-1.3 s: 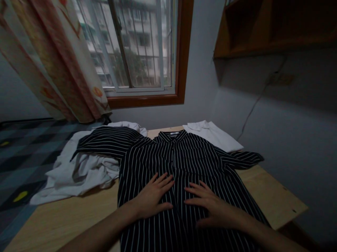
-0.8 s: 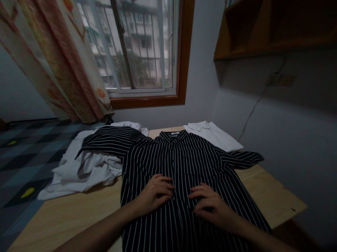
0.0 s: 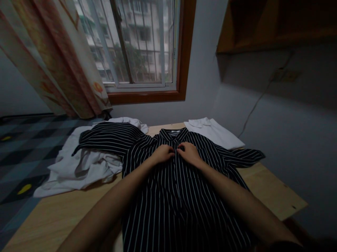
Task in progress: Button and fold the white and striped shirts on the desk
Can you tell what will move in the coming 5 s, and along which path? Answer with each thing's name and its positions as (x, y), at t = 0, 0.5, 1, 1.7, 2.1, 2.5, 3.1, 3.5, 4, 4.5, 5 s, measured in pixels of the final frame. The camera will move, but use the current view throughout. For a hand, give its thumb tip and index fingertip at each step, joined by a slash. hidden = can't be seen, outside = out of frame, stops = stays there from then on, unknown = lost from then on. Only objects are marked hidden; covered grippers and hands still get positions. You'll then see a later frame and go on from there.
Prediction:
left hand: (174, 154)/(176, 154) (171, 151)/(172, 151) (172, 147)/(172, 148) (173, 147)/(173, 148) (172, 147)/(173, 149) (172, 148)/(173, 151) (173, 145)/(173, 149) (171, 146)/(171, 145) stops

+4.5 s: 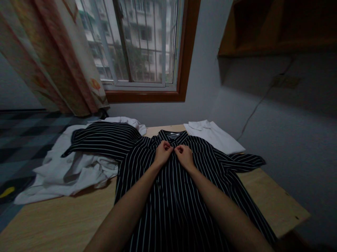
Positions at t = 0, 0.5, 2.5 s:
right hand: (176, 149)/(175, 150) (175, 149)/(175, 150) outside

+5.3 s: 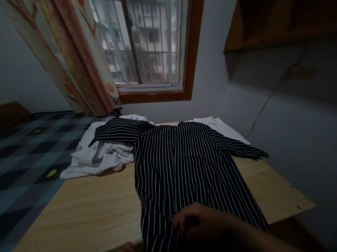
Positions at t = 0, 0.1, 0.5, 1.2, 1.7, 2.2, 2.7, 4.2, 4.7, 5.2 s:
right hand: (186, 241)/(182, 235) (188, 251)/(177, 238) (206, 220)/(190, 193) (179, 154)/(177, 145) (178, 148)/(180, 146) (177, 144)/(178, 142) (180, 144)/(180, 144) (179, 144)/(178, 142) stops

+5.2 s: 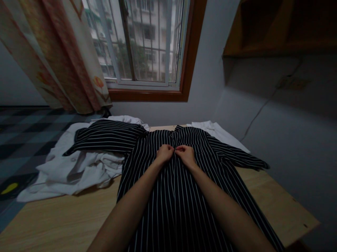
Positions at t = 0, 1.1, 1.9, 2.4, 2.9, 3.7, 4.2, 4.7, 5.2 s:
black shirt with white stripes: (180, 177) (180, 177) (180, 178) (179, 178) (178, 181) (179, 184) stops
left hand: (174, 149)/(174, 152) (172, 149)/(174, 148) (173, 148)/(171, 147) (173, 150)/(174, 149) (173, 161)/(173, 150) (162, 163)/(162, 163) (175, 167)/(175, 167) stops
right hand: (176, 151)/(176, 149) (177, 151)/(180, 148) (178, 149)/(181, 148) (180, 150)/(180, 148) (186, 163)/(185, 152) (181, 167)/(180, 167) (183, 169)/(183, 167) (180, 168)/(179, 168) (180, 167)/(178, 167)

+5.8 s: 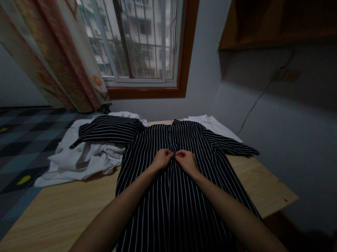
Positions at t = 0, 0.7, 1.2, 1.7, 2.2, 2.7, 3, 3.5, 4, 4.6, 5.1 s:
right hand: (176, 157)/(174, 156) (175, 157)/(174, 158) (176, 157)/(176, 158) (194, 165)/(193, 156) (205, 179)/(201, 164) (200, 196)/(194, 178) (199, 213)/(197, 214) (213, 204)/(214, 207) (173, 180)/(176, 175) (180, 173)/(176, 171) (181, 172)/(182, 175)

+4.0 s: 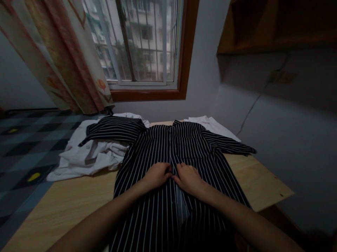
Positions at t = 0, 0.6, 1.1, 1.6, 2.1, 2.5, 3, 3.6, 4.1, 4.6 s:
left hand: (168, 174)/(170, 173) (171, 172)/(172, 172) (174, 173)/(173, 174) (174, 167)/(174, 171) (173, 166)/(172, 170) (173, 167)/(172, 170) (176, 164)/(174, 171) (174, 165)/(174, 168) (171, 165)/(168, 166) (131, 126)/(124, 123)
right hand: (174, 176)/(177, 172) (180, 169)/(177, 168) (182, 169)/(182, 171) (180, 170)/(179, 170) (176, 168)/(176, 165) (177, 167)/(175, 165) (177, 168)/(178, 167) (177, 166)/(176, 167) (181, 162)/(181, 162) (211, 134)/(215, 132)

